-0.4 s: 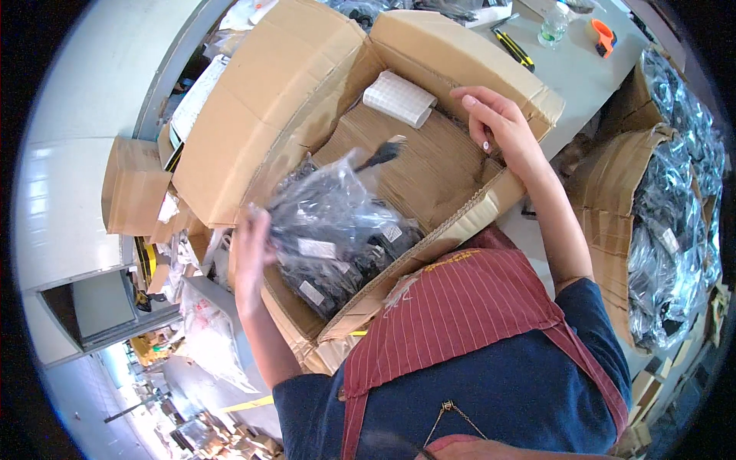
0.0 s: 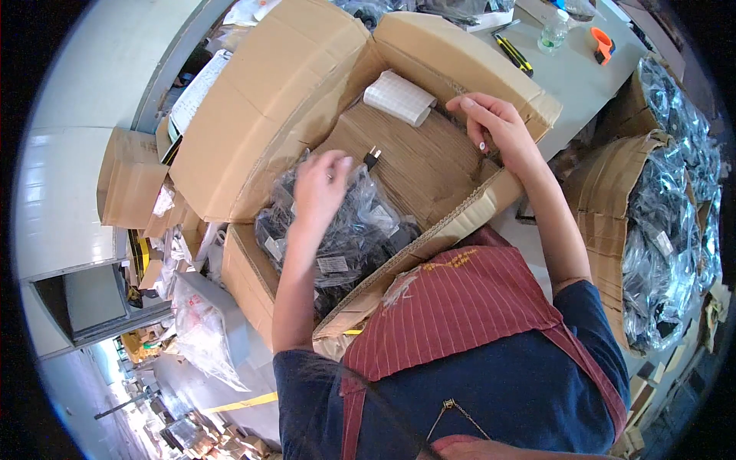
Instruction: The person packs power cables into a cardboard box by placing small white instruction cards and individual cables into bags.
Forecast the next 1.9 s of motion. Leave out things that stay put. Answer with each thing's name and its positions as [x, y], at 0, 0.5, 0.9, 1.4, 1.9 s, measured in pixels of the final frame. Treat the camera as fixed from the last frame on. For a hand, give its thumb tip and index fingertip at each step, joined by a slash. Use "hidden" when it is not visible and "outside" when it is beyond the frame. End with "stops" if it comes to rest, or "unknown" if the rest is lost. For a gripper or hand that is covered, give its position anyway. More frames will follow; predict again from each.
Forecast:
black power cable in clear plastic bag: [347, 224] [351, 231] [362, 237] stops
left hand: [349, 167]/[335, 161] [345, 182]/[347, 179] [358, 191]/[365, 189] stops
right hand: [466, 100]/[450, 109] [428, 133]/[419, 113] [377, 162]/[369, 141] [375, 167]/[367, 157] [385, 179]/[367, 163]

